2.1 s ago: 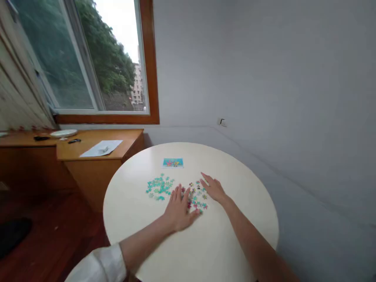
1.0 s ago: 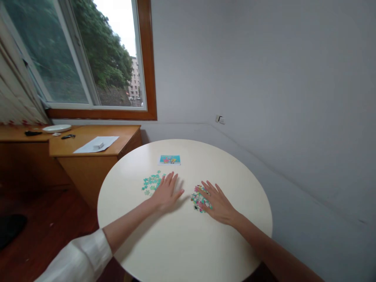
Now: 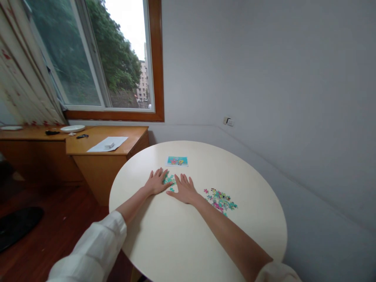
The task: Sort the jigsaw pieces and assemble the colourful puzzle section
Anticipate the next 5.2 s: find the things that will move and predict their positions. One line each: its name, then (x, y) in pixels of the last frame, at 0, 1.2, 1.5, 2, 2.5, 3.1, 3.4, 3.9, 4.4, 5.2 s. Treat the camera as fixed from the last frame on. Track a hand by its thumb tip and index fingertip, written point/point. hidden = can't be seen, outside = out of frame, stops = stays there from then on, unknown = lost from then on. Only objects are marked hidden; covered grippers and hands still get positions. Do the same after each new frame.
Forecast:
pile of multicoloured jigsaw pieces: (220, 201) (220, 201) (220, 201) (220, 201) (226, 201) (216, 199) (210, 200) (194, 196) stops
pile of turquoise jigsaw pieces: (169, 183) (182, 175) (186, 171) (202, 170) (208, 172) (210, 172) (211, 174) (213, 174) (215, 173) (225, 177)
left hand: (172, 183)/(167, 171) (169, 167)/(170, 165) (171, 168)/(171, 166) (180, 175)/(180, 170) (234, 215)/(225, 192) (214, 209)/(217, 198) (201, 204)/(204, 194) (189, 196)/(186, 184) stops
right hand: (168, 191)/(176, 175) (170, 179)/(172, 170) (178, 173)/(182, 167) (196, 171)/(198, 166) (212, 167)/(214, 160) (211, 171)/(211, 164) (216, 176)/(215, 169) (192, 195)/(195, 183) (198, 170)/(197, 166) (210, 168)/(215, 163)

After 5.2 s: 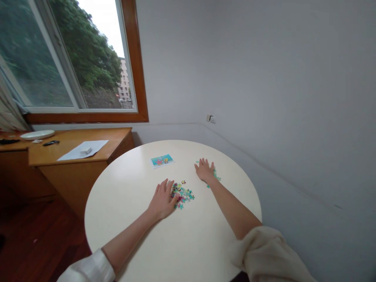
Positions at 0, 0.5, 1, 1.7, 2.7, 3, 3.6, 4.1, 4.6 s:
pile of multicoloured jigsaw pieces: (182, 194) (180, 194) (175, 193) (175, 182) stops
left hand: (178, 194)/(174, 182) (185, 207)/(178, 184) (183, 198)/(180, 182) (164, 178)/(166, 178) (163, 184)/(169, 182) (162, 185)/(169, 182) (166, 186)/(170, 183) stops
right hand: (196, 165)/(200, 160) (202, 169)/(202, 167) (176, 191)/(174, 180) (187, 175)/(184, 172) (181, 184)/(178, 179) stops

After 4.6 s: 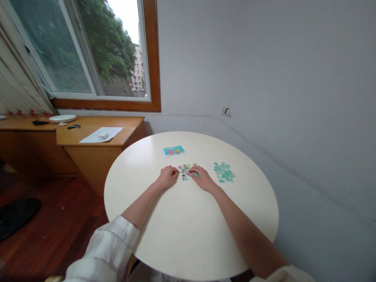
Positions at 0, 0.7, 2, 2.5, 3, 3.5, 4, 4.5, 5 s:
right hand: (190, 173)/(188, 172) (195, 172)/(190, 169) (199, 173)/(196, 171) (202, 172)/(197, 166) (197, 173)/(192, 170) (198, 172)/(195, 172) (201, 168)/(198, 169) (204, 165)/(200, 166) (202, 165)/(202, 164)

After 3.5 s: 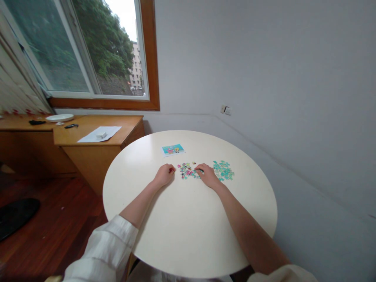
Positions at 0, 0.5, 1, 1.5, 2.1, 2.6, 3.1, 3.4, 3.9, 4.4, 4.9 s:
left hand: (172, 172)/(175, 172) (172, 172)/(175, 172) (172, 171)/(175, 172) (172, 171)/(175, 172) (172, 171)/(175, 172) (181, 172)/(183, 170) (193, 187)/(194, 181) (191, 187)/(192, 183) (191, 186)/(191, 184) stops
right hand: (197, 171)/(194, 171) (200, 166)/(197, 168) (203, 163)/(199, 164) (201, 163)/(201, 163) (202, 164)/(201, 161) (201, 163)/(199, 165) (200, 164)/(199, 165) (201, 164)/(199, 165) (201, 164)/(199, 165) (201, 163)/(199, 164) (196, 164)/(195, 165)

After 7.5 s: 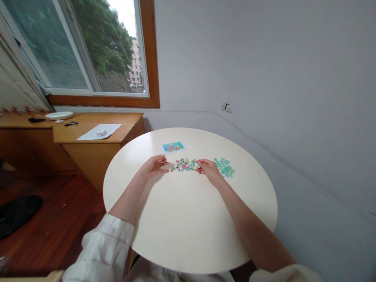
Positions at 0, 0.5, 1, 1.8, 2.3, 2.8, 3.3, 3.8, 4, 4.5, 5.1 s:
left hand: (164, 157)/(164, 158) (172, 160)/(169, 162) (175, 163)/(172, 165) (175, 164)/(176, 163) (176, 167)/(178, 165) (177, 166)/(178, 165) (177, 166)/(177, 165) (179, 168)/(179, 167) (179, 168)/(179, 167) (179, 169)/(180, 167) (180, 171)/(180, 169)

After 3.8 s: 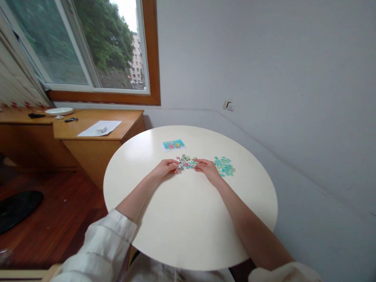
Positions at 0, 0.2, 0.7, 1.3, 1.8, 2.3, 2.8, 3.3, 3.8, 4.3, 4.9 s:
small jigsaw piece: hidden hidden hidden (180, 164) (185, 173) (185, 182) stops
left hand: (180, 166)/(180, 165) (180, 166)/(180, 165) (180, 167)/(181, 165) (182, 169)/(181, 167) (185, 176)/(186, 174) (183, 182)/(183, 183) (182, 180)/(183, 182) (182, 181)/(183, 182) (185, 180)/(182, 181) (184, 185)/(181, 182) (183, 181)/(174, 179)
right hand: (196, 164)/(194, 161) (196, 164)/(194, 161) (196, 164)/(194, 162) (196, 165)/(194, 162) (196, 164)/(194, 161) (195, 163)/(193, 161) (194, 163)/(192, 161) (194, 163)/(192, 161) (193, 164)/(192, 162) (188, 169)/(187, 167) (184, 175)/(183, 173)

